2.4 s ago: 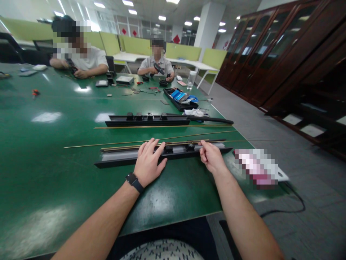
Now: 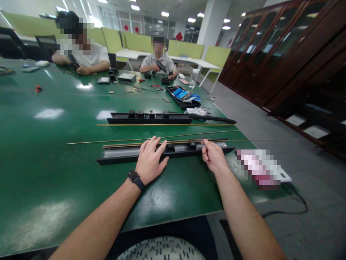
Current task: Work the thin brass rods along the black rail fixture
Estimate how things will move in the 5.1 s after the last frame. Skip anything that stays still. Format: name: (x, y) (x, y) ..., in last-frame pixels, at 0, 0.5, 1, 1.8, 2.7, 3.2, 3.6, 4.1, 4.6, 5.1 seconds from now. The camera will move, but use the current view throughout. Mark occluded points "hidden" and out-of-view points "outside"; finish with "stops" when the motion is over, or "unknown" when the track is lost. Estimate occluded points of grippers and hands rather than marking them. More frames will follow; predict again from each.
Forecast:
thin brass rod: (188, 143) (185, 142) (183, 143) (180, 143) (175, 143) (173, 143) (171, 144) (169, 144) (168, 145) (166, 144)

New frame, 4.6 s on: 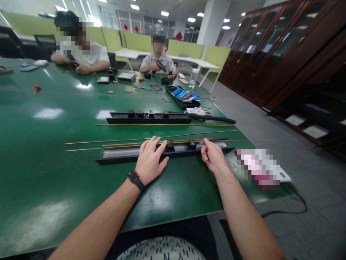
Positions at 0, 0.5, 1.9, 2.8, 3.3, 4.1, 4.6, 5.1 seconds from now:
thin brass rod: (168, 144) (165, 144) (160, 144) (155, 145) (154, 145) (152, 145) (150, 145) (146, 145)

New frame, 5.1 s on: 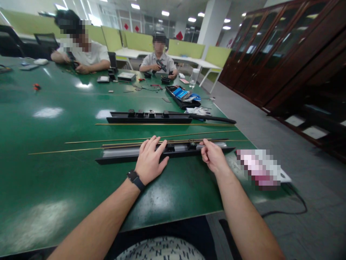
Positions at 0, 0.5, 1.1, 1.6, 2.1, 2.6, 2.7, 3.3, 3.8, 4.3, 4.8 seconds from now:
thin brass rod: (146, 145) (144, 145) (141, 145) (139, 146) (137, 146) (134, 146) (133, 146) (131, 147) (128, 147) (129, 147) (126, 147)

